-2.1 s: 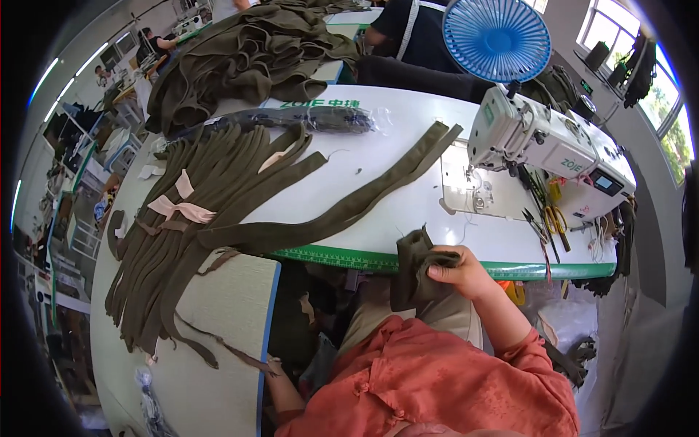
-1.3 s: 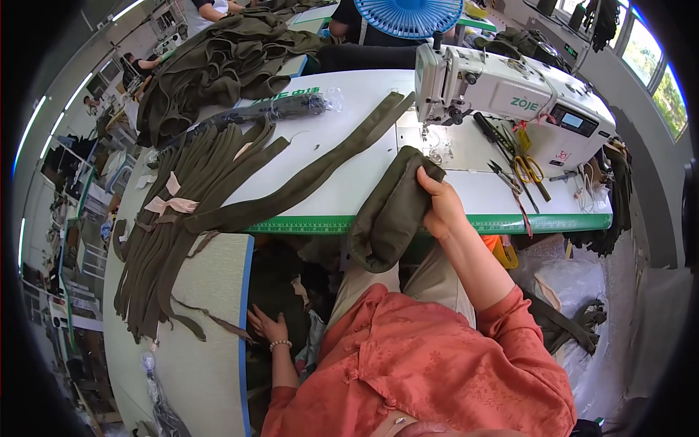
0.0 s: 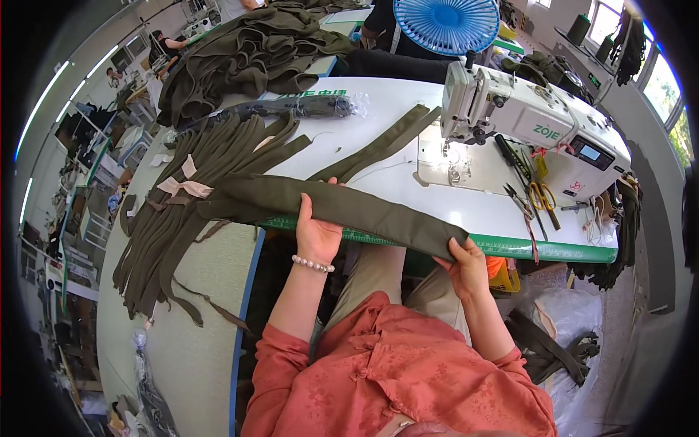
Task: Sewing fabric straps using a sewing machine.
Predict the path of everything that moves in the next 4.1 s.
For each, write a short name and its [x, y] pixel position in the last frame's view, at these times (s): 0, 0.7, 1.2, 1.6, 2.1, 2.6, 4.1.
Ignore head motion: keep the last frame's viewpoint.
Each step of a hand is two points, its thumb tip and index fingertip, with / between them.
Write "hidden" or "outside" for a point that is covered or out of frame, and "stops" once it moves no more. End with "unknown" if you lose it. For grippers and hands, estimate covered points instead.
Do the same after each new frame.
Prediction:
wide olive fabric band: [339, 205] [350, 209] [348, 215] [355, 220] [363, 221] [364, 225] [370, 234]
left hand: [301, 190]/[323, 180] [363, 220]/[379, 214] [336, 209]/[357, 203] [330, 207]/[351, 197] [389, 247]/[404, 241] [388, 248]/[403, 242] [340, 224]/[377, 223]
right hand: [454, 239]/[449, 230] [439, 263]/[445, 248] [432, 273]/[437, 261] [435, 267]/[435, 265] [439, 270]/[440, 266] [439, 275]/[442, 272] [422, 315]/[417, 310]

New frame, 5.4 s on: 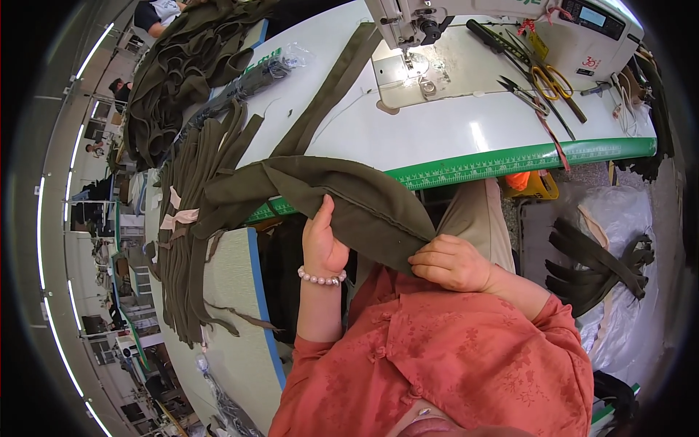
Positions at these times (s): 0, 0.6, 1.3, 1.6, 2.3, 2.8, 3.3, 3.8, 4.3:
wide olive fabric band: [333, 197] [326, 194] [312, 197] [315, 198] [310, 193] [296, 196] [294, 206] [312, 195] [364, 227]
left hand: [326, 196]/[337, 182] [290, 176]/[301, 166] [245, 170]/[253, 159] [239, 172]/[246, 156] [203, 176]/[223, 153] [190, 184]/[212, 154] [207, 169]/[213, 156] [193, 157]/[198, 154] [301, 249]/[273, 238]
right hand: [429, 276]/[419, 268] [431, 275]/[424, 266] [431, 273]/[423, 265] [434, 269]/[426, 262] [445, 258]/[436, 254] [447, 257]/[438, 251] [444, 249]/[445, 241] [464, 223]/[467, 219] [380, 263]/[366, 225]

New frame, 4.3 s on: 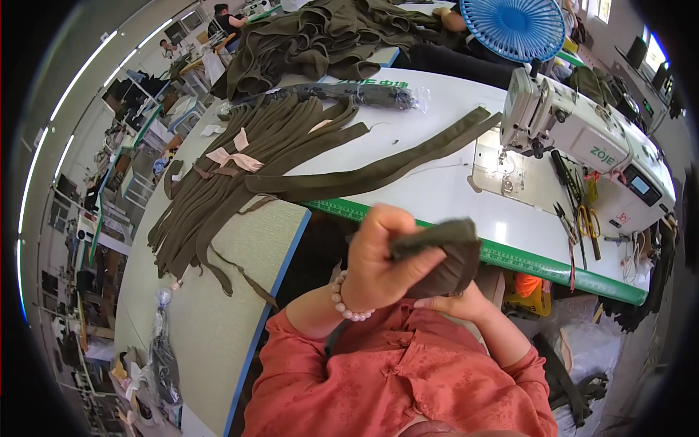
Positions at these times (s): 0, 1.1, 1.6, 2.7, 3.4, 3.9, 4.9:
wide olive fabric band: [446, 257] [389, 254] [351, 323] hidden hidden hidden hidden
left hand: [425, 246]/[404, 227] [395, 278]/[409, 271] [294, 321]/[302, 316] [266, 316]/[247, 311] [274, 339]/[267, 346] [280, 340]/[277, 348] [279, 323]/[261, 333]
right hand: [420, 294]/[426, 260] [425, 309]/[434, 306] [412, 317]/[408, 307] [427, 303]/[425, 302] stops

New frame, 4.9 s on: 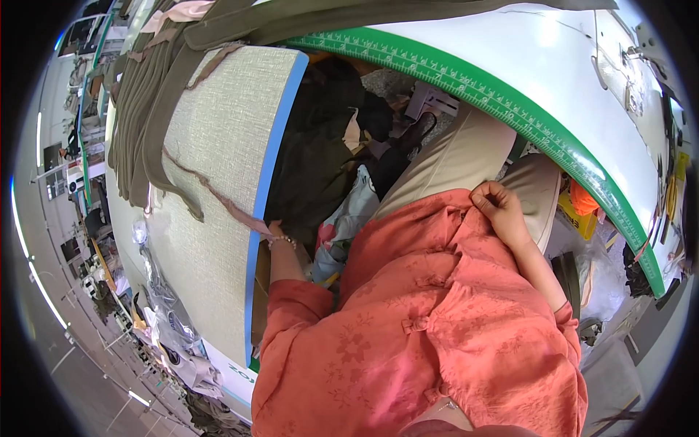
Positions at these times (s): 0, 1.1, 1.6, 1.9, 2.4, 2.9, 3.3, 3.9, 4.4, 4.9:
long narrow olive fabric strap: [382, 11] [382, 11] [382, 11] [382, 11] [382, 11] [382, 11] [382, 11] [416, 2] [405, 169] [562, 107]
left hand: [284, 199]/[264, 213] [214, 276]/[206, 271] [258, 310]/[259, 303] [251, 296]/[256, 292] [270, 294]/[278, 292] [296, 274]/[292, 261] [314, 266]/[307, 260] [359, 170]/[353, 160] [258, 28]/[292, 3] [604, 2]/outside
right hand: [474, 196]/[475, 199] [471, 190]/[473, 194] [471, 194]/[473, 199] [474, 198]/[475, 200] [475, 198]/[476, 202] [473, 199]/[475, 202] [475, 201]/[476, 200] [450, 7]/outside [498, 296]/[524, 272] [522, 229]/[529, 218]

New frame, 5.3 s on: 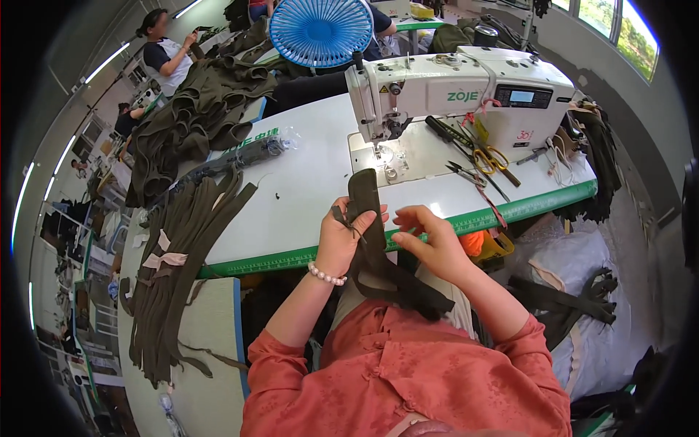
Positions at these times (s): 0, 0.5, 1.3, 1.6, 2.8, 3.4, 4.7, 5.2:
long narrow olive fabric strap: [377, 257] [357, 254] [378, 230] [385, 222] [381, 212] [392, 229] [395, 233] [387, 236]
left hand: [372, 211]/[367, 202] [316, 182]/[313, 186] [371, 192]/[370, 176] [379, 184]/[376, 170] [384, 207]/[374, 183] [394, 219]/[392, 202] [392, 264]/[384, 257] [392, 253]/[394, 243]
right hand: [394, 239]/[397, 226] [353, 257]/[349, 257] [386, 256]/[384, 236] [394, 253]/[394, 234] [374, 251]/[372, 237] [402, 236]/[388, 245] [423, 210]/[431, 211] [438, 198]/[439, 199]

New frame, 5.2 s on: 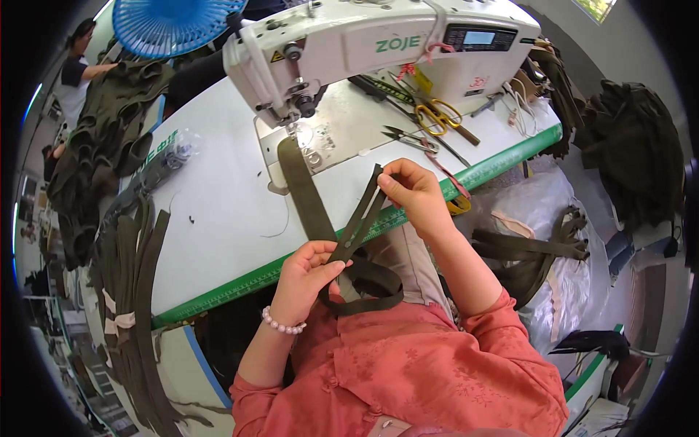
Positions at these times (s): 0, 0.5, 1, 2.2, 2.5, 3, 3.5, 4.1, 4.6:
long narrow olive fabric strap: [325, 240] [324, 234] [322, 232] [322, 232] [323, 233] [307, 197] [309, 198] [309, 200] [311, 206]
left hand: [337, 262]/[337, 246] [309, 220]/[308, 215] [307, 208]/[309, 195] [283, 233]/[294, 222] [285, 232]/[291, 219] [339, 217]/[338, 196] [341, 222]/[346, 200] [338, 227]/[343, 207] [322, 240]/[322, 220]
right hand: [380, 180]/[381, 180] [375, 170]/[380, 166] [344, 199]/[326, 178] [371, 205]/[351, 190] [372, 211]/[352, 192] [377, 206]/[357, 189] [388, 204]/[371, 190] [381, 205]/[364, 188] [386, 204]/[363, 186]

